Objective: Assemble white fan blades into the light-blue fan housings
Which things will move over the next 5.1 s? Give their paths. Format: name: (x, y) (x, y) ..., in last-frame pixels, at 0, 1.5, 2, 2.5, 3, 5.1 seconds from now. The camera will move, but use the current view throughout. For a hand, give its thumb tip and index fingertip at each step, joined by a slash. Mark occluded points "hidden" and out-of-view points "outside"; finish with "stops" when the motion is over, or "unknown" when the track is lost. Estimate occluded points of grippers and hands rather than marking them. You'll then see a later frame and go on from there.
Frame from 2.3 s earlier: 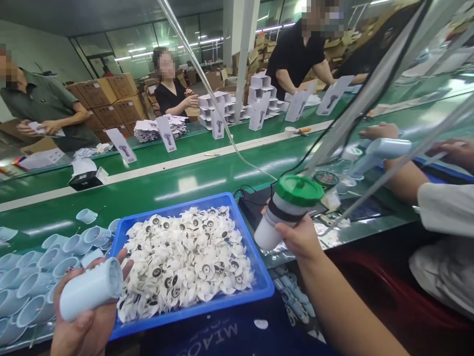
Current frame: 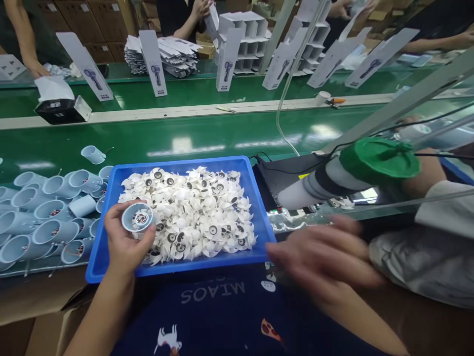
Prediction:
light-blue fan housing: (138, 218) (199, 257) (201, 237) (190, 189) (181, 148) (181, 148)
light-blue fan housing: (93, 154) (93, 154) (93, 154) (93, 154) (122, 150) (106, 240)
white fan blade: hidden hidden (195, 230) (215, 181) (231, 139) (231, 139)
left hand: (154, 223)/(129, 206) (191, 237)/(195, 215) (188, 234)/(181, 207) (173, 138)/(168, 132) (136, 145)/(129, 138) (133, 235)/(114, 211)
right hand: (240, 225)/(242, 216) (190, 238)/(184, 229) (219, 261)/(220, 238) (270, 270)/(262, 268) unknown

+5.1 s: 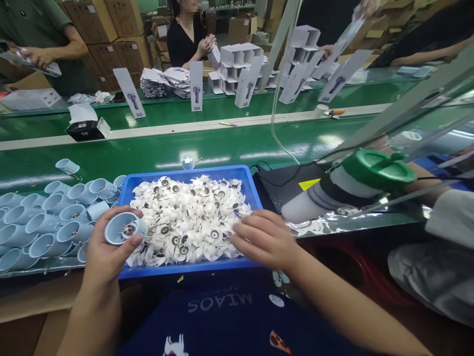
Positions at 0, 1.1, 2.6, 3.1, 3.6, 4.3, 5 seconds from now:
white dispenser bottle with green cap: (344, 186) (344, 186) (344, 186) (326, 181) (383, 166) (308, 173) (327, 184)
light-blue fan housing: (124, 228) (194, 234) (190, 164) stops
light-blue fan housing: hidden hidden hidden (92, 173) (193, 240) (222, 264) (97, 238)
white fan blade: hidden (201, 230) (190, 161) stops
left hand: (143, 231)/(128, 210) (202, 239)/(202, 215) (166, 160)/(163, 154) (104, 187)/(92, 174) (196, 259)/(189, 218) (247, 279)/(226, 251) (125, 237)/(109, 220)

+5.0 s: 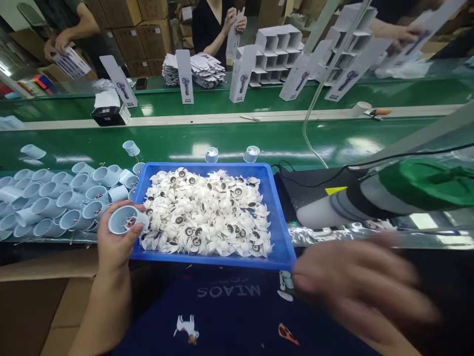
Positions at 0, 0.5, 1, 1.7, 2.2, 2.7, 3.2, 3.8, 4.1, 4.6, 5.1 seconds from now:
white dispenser bottle with green cap: (374, 196) (374, 196) (374, 196) (374, 196) (374, 196) (374, 196) (409, 192) hidden hidden hidden (414, 204)
light-blue fan housing: (124, 220) (138, 232) (187, 226) (220, 163) (230, 137) (227, 150) stops
light-blue fan housing: (131, 148) (131, 148) (131, 148) (131, 148) (131, 148) (158, 145) (135, 228) (257, 270) (256, 275) (248, 266) (146, 216)
white fan blade: hidden hidden (210, 214) (223, 159) (231, 132) (228, 146) stops
left hand: (145, 221)/(130, 203) (169, 232)/(156, 206) (198, 235)/(194, 207) (191, 192)/(189, 177) (197, 146)/(195, 141) (167, 141)/(164, 134) (164, 227)/(114, 195) (262, 271)/(249, 239) (261, 273)/(249, 245) (247, 279)/(246, 230) (163, 217)/(151, 199)
right hand: (266, 232)/(252, 238) (193, 197)/(193, 193) (213, 214)/(207, 213) (285, 233)/(280, 224) (311, 258)/(297, 247) (388, 238)/(440, 218) (351, 206)/(344, 186) unknown

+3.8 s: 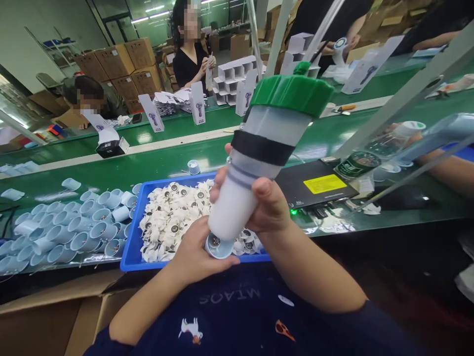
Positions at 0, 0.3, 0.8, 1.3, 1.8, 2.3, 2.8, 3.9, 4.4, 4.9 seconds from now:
white dispenser bottle with green cap: (261, 153) (253, 165) (280, 156) (305, 179) (305, 179) (305, 179) (305, 179) (305, 179) hidden hidden
light-blue fan housing: (218, 245) (219, 249) (219, 249) (143, 225) (151, 227) (195, 227) (199, 225) (191, 160) stops
white fan blade: hidden hidden hidden hidden hidden (218, 219) (206, 224) (192, 157) stops
left hand: (239, 257)/(228, 232) (239, 259)/(228, 237) (231, 268)/(228, 227) (158, 226)/(148, 212) (166, 229)/(154, 213) (203, 238)/(199, 210) (208, 234)/(208, 214) (140, 197)/(138, 193) (135, 188)/(131, 183) (129, 166)/(112, 152)
right hand: (257, 180)/(222, 177) (246, 199)/(221, 189) (286, 178)/(253, 174) unknown

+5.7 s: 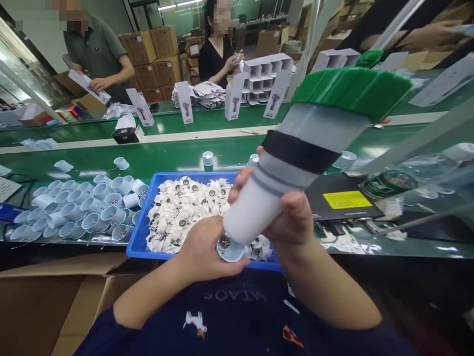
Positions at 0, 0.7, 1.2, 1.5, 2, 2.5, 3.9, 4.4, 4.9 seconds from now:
white dispenser bottle with green cap: (296, 158) (290, 160) (376, 198) (344, 195) (344, 195) (344, 195) (344, 195) (344, 195) (338, 183)
light-blue fan housing: (230, 247) (233, 245) (154, 225) (171, 227) (168, 221) (209, 233) hidden (194, 164) (194, 164)
light-blue fan housing: (121, 163) (121, 163) (121, 163) (121, 163) (121, 163) (121, 163) (121, 163) (145, 155) (147, 120)
white fan blade: hidden hidden hidden hidden hidden (234, 227) hidden (194, 161) (194, 161)
left hand: (248, 256)/(235, 236) (247, 253)/(237, 236) (172, 225)/(163, 203) (184, 230)/(177, 214) (177, 227)/(169, 207) (215, 244)/(213, 216) (194, 162)/(189, 158) (155, 168)/(149, 162) (159, 148)/(148, 134)
right hand: (293, 192)/(249, 178) (278, 189)/(250, 180) (327, 209)/(371, 196) (265, 216)/(258, 217) (265, 212)/(257, 216) (238, 219)/(224, 218) (271, 259)/(263, 258) (322, 230)/(356, 209) unknown

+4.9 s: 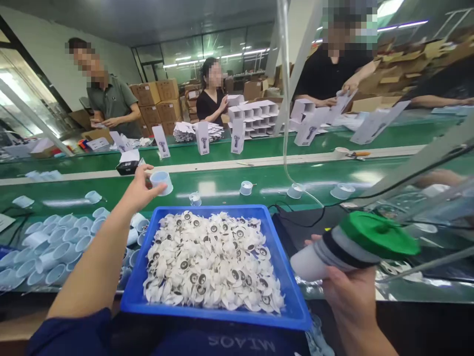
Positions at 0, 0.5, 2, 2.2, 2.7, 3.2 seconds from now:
white dispenser bottle with green cap: (336, 243) (317, 237) (334, 246) stops
light-blue fan housing: (161, 182) (247, 304) (165, 260) (180, 270) (176, 268) (206, 277)
left hand: (163, 186)/(153, 173) (257, 326)/(249, 273) (171, 262)/(160, 243) (189, 273)/(180, 249) (181, 268)/(168, 243) (211, 290)/(209, 258)

